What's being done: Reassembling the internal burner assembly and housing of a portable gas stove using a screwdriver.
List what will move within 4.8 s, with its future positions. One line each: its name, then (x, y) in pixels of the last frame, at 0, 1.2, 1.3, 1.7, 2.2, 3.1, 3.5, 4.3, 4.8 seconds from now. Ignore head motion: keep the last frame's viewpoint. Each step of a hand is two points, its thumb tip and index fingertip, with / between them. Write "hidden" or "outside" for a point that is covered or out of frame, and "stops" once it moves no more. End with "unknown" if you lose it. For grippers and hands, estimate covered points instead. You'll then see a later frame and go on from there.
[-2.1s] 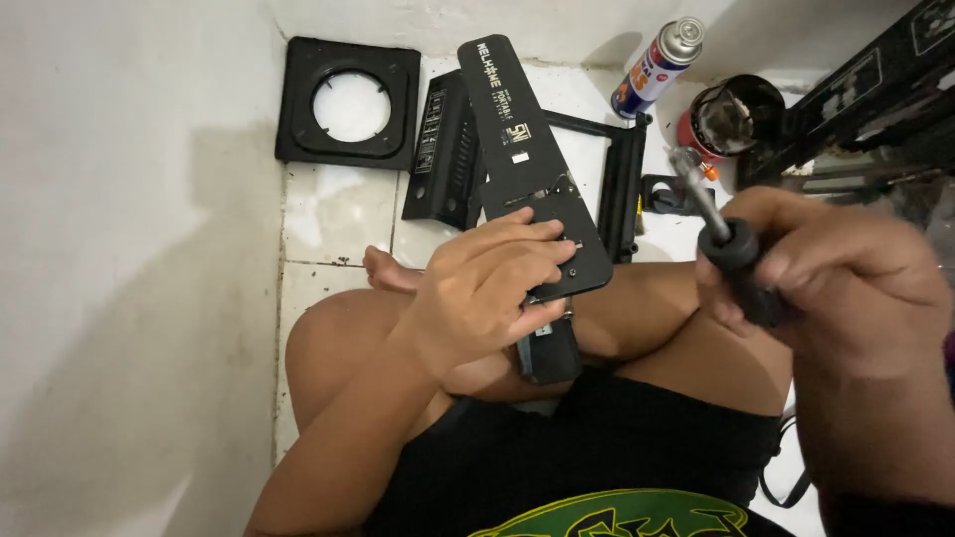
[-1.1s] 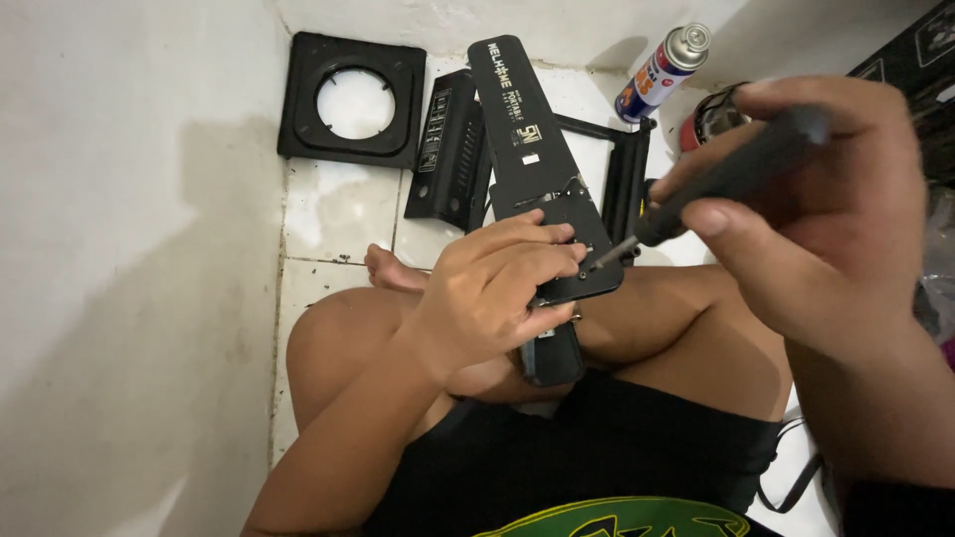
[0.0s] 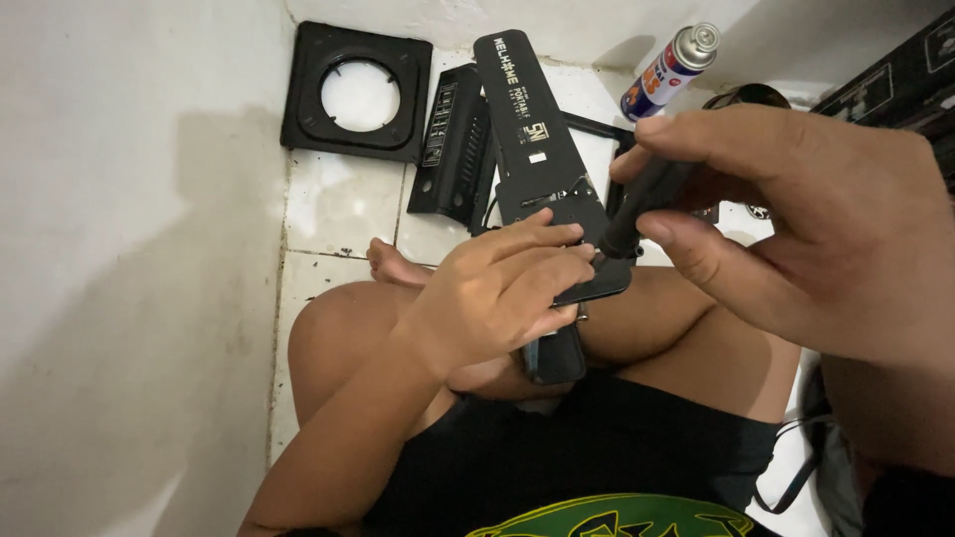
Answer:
black-handled screwdriver: (642, 201) (639, 201) (643, 190) (639, 209) (632, 206) (643, 212) (650, 226) (660, 218) (768, 190)
left hand: (575, 305)/(579, 264) (579, 303)/(590, 274) (578, 299)/(589, 275) (577, 298)/(586, 277) (574, 305)/(579, 285) (578, 302)/(575, 291) (578, 312)/(565, 297) (575, 313)/(564, 299) (574, 315)/(591, 280)
right hand: (648, 224)/(656, 124) (638, 225)/(618, 107) (600, 229)/(619, 120) (658, 218)/(625, 129) (651, 214)/(614, 133) (645, 234)/(604, 156) (651, 257)/(615, 148) (613, 239)/(615, 145) (774, 148)/(877, 67)

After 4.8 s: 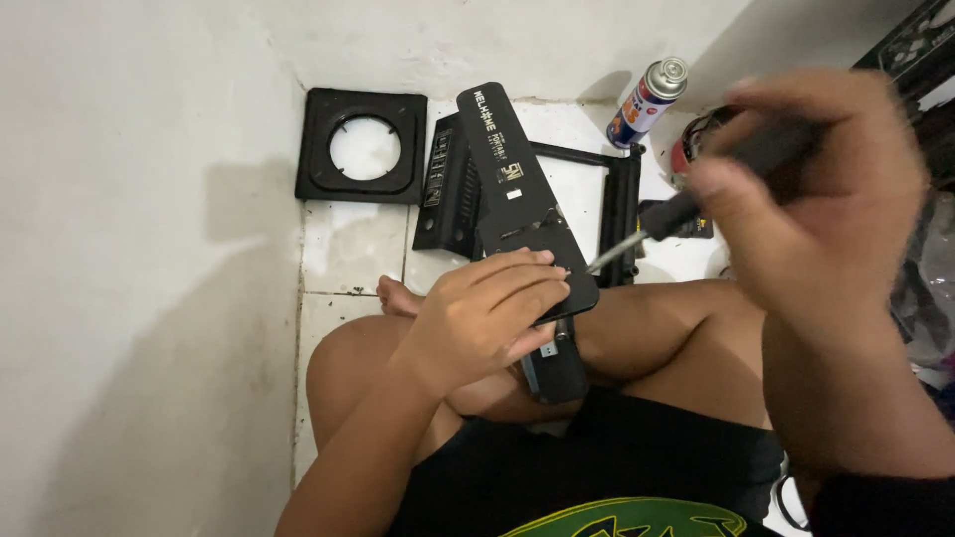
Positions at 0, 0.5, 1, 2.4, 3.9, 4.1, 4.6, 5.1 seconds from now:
black-handled screwdriver: (694, 197) (718, 211) (696, 231) (676, 248) (594, 210) (581, 248) (578, 236) (596, 211)
left hand: (554, 323)/(562, 289) (561, 318)/(560, 293) (559, 311)/(551, 292) (558, 308)/(562, 281) (556, 307)/(548, 268) (560, 307)/(549, 273) (559, 308)/(546, 270) (562, 311)/(554, 289)
right hand: (695, 162)/(753, 92) (741, 174)/(792, 122) (716, 202)/(747, 154) (675, 246)/(730, 163) (548, 247)/(567, 175) (607, 276)/(560, 199) (585, 250)/(551, 180) (552, 250)/(570, 171)

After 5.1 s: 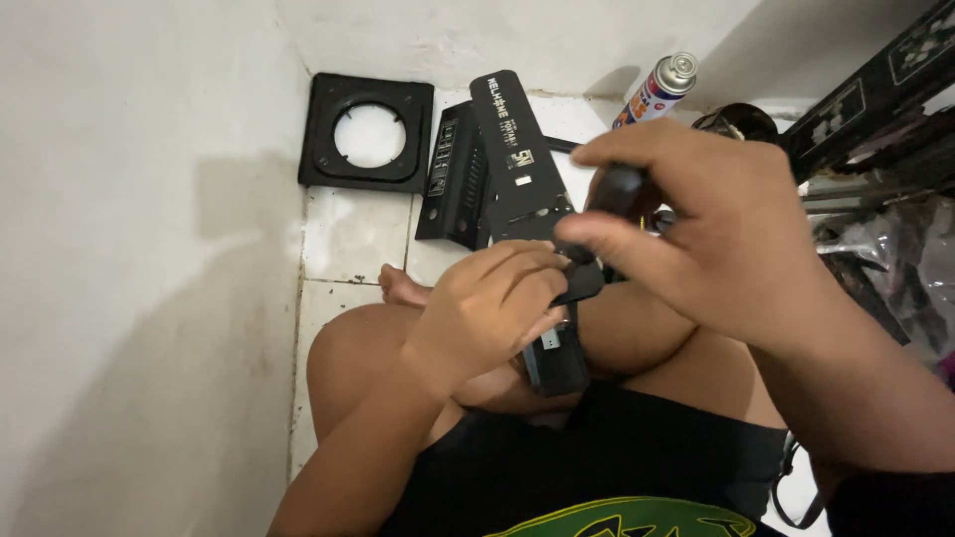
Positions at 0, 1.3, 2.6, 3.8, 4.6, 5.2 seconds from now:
gas stove chassis with burner and black side panels: (530, 212) (476, 238) (516, 191) (506, 202) (504, 196) (505, 190)
left hand: (569, 303)/(562, 282) (396, 192)/(362, 186) (379, 187)/(410, 189) (399, 182)/(412, 201) (401, 193)/(406, 198) (409, 202)/(407, 192)
right hand: (563, 241)/(584, 161) (559, 248)/(574, 227) (649, 196)/(624, 181) (606, 186)/(607, 190) (625, 195)/(607, 190) (629, 200)/(613, 176)

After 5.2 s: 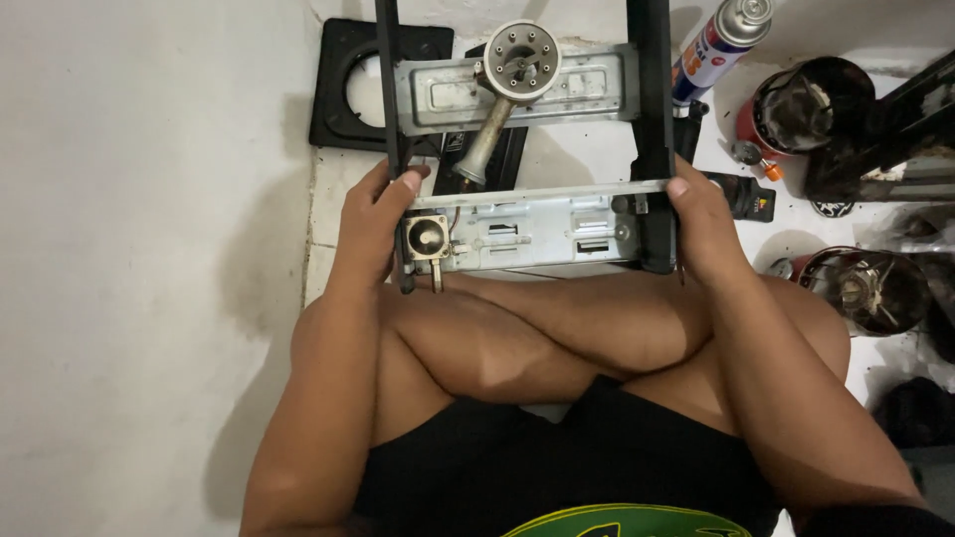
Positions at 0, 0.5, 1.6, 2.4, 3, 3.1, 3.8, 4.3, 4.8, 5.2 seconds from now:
black-handled screwdriver: hidden hidden hidden hidden (691, 247) (699, 251) (727, 248) stops
gas stove chassis with burner and black side panels: (528, 164) (525, 163) (467, 99) (490, 110) (467, 100) (462, 86) (442, 73) (452, 81) (450, 89) (440, 80)
black vented cover panel with instruction label: (495, 154) (495, 154) (495, 154) (495, 154) (495, 154) (495, 154) (453, 63) (565, 165) (712, 162) (700, 151)
left hand: (417, 176)/(419, 161) (427, 179)/(417, 163) (345, 174)/(364, 139) (382, 177)/(371, 151) (354, 171)/(351, 146) (337, 175)/(340, 150) (323, 169)/(315, 128) (349, 177)/(330, 138) (383, 172)/(359, 156) (382, 161)/(359, 155)
right hand: (675, 182)/(660, 150) (647, 179)/(642, 155) (755, 224)/(731, 199) (711, 241)/(703, 243) (698, 239)/(716, 249) (708, 227)/(719, 231) (454, 178)/(455, 154) (585, 139)/(580, 127) (670, 259)/(690, 229) (659, 250)/(679, 235)

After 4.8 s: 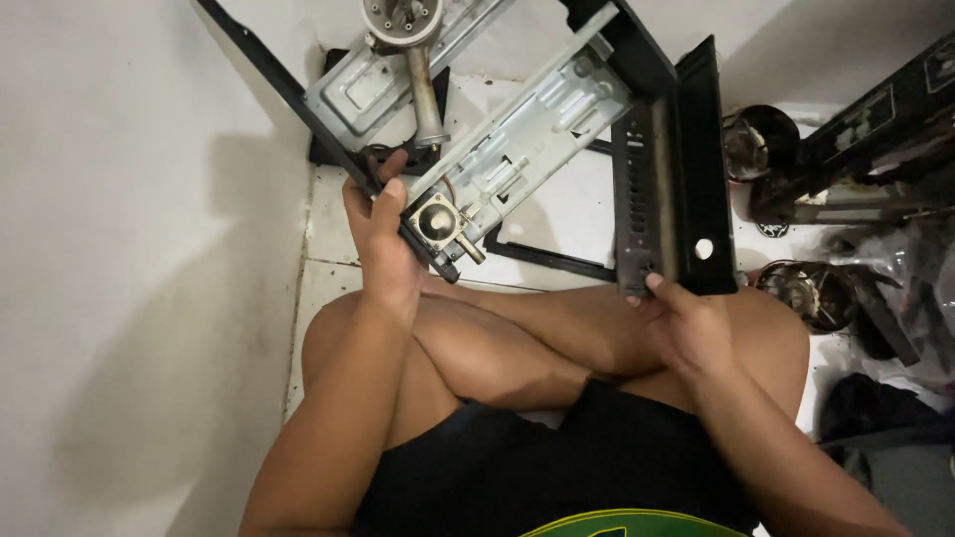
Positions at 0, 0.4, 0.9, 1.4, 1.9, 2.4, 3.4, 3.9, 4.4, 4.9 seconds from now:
gas stove chassis with burner and black side panels: (460, 116) (450, 110) (459, 113) (455, 116) (487, 123) (486, 122) (538, 142) (565, 151) (565, 159) (557, 166)
black vented cover panel with instruction label: (675, 179) (669, 169) (661, 179) (626, 194) (606, 153) (566, 142) (575, 191) (611, 223) (582, 240) (568, 239)
left hand: (398, 182)/(375, 169) (396, 174)/(373, 170) (404, 172)/(381, 166) (411, 178)/(380, 173) (449, 196)/(420, 182) (420, 198)/(410, 192) (453, 215)/(455, 200) (464, 221)/(465, 192) (469, 245)/(442, 164) (456, 223)/(426, 161)
right hand: (643, 269)/(658, 245) (633, 263)/(649, 250) (630, 282)/(682, 240) (590, 301)/(644, 254) (516, 291)/(570, 226) (544, 285)/(544, 256) (592, 244)/(588, 202) (778, 211)/(757, 136) (702, 236)/(693, 170) (687, 242)/(686, 186)

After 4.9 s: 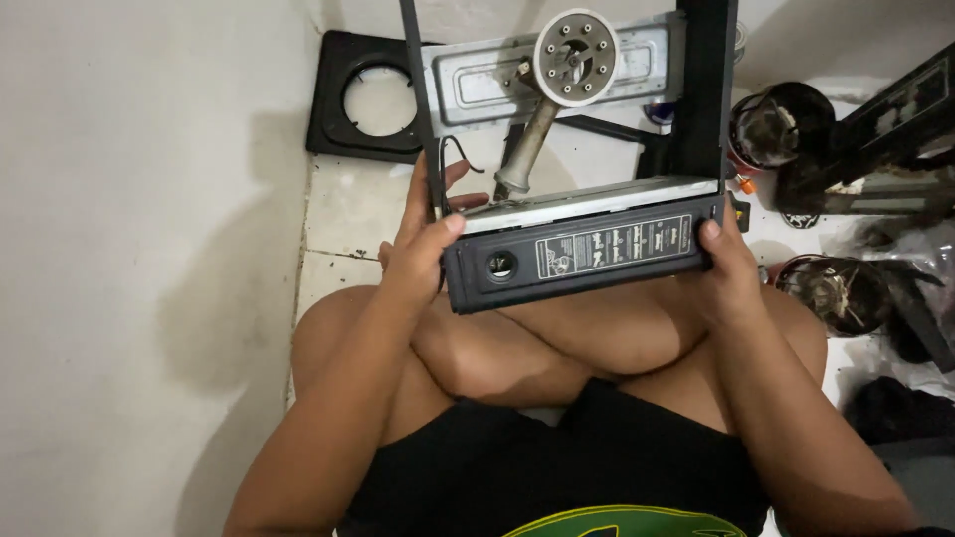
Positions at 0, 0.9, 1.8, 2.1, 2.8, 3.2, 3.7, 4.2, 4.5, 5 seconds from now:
gas stove chassis with burner and black side panels: (570, 152) (580, 160) (580, 172) (576, 179) (584, 186) (571, 203) (544, 221) (530, 224) (516, 229) (505, 246)
black vented cover panel with instruction label: (582, 254) (590, 260) (590, 272) (587, 280) (598, 301) (601, 331) (583, 345) (577, 343) (568, 344) (554, 361)
left hand: (459, 217)/(427, 148) (446, 224)/(442, 143) (428, 234)/(447, 151) (427, 234)/(456, 160) (430, 248)/(466, 165) (452, 231)/(474, 200) (459, 215)/(469, 218) (453, 223)/(463, 210) (465, 236)/(451, 205) (456, 244)/(441, 202)
right hand: (710, 235)/(711, 171) (718, 234)/(701, 185) (716, 249)/(693, 175) (714, 257)/(695, 173) (719, 259)/(680, 225) (712, 276)/(676, 251) (700, 288)/(668, 258) (689, 288)/(661, 252) (683, 288)/(655, 252) (666, 308)/(633, 271)

